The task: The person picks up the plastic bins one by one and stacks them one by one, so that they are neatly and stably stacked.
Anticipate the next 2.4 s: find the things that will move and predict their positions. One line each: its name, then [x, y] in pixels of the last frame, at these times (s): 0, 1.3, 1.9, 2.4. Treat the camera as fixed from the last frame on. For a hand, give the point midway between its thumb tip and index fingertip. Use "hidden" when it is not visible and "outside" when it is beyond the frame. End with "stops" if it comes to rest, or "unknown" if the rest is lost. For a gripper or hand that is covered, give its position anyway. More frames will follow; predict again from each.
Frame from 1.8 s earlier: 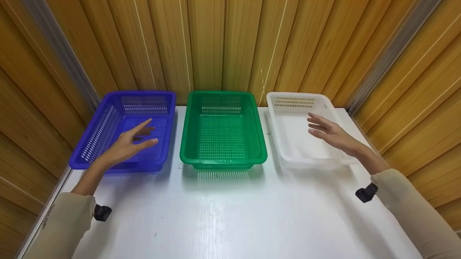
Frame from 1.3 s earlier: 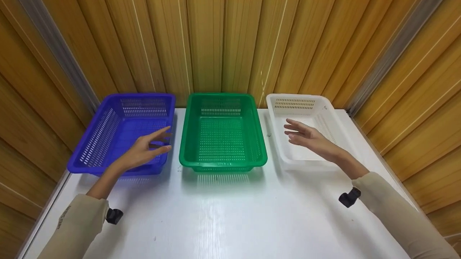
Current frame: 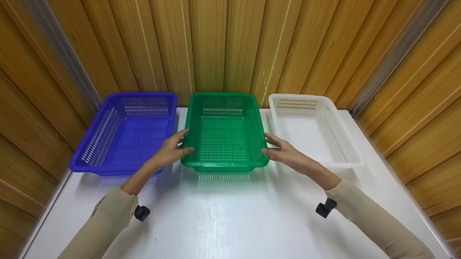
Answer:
green plastic basket: [225, 132] [225, 132] [227, 125] [220, 116]
left hand: [193, 140] [190, 145] [189, 137] [179, 128]

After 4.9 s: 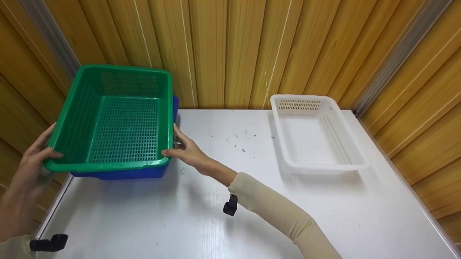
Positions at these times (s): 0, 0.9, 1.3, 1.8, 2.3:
green plastic basket: [117, 121] [127, 133] [130, 138] [130, 138] hidden
left hand: [64, 140] [80, 148] [86, 154] [88, 158] unknown
right hand: [171, 138] [172, 148] stops

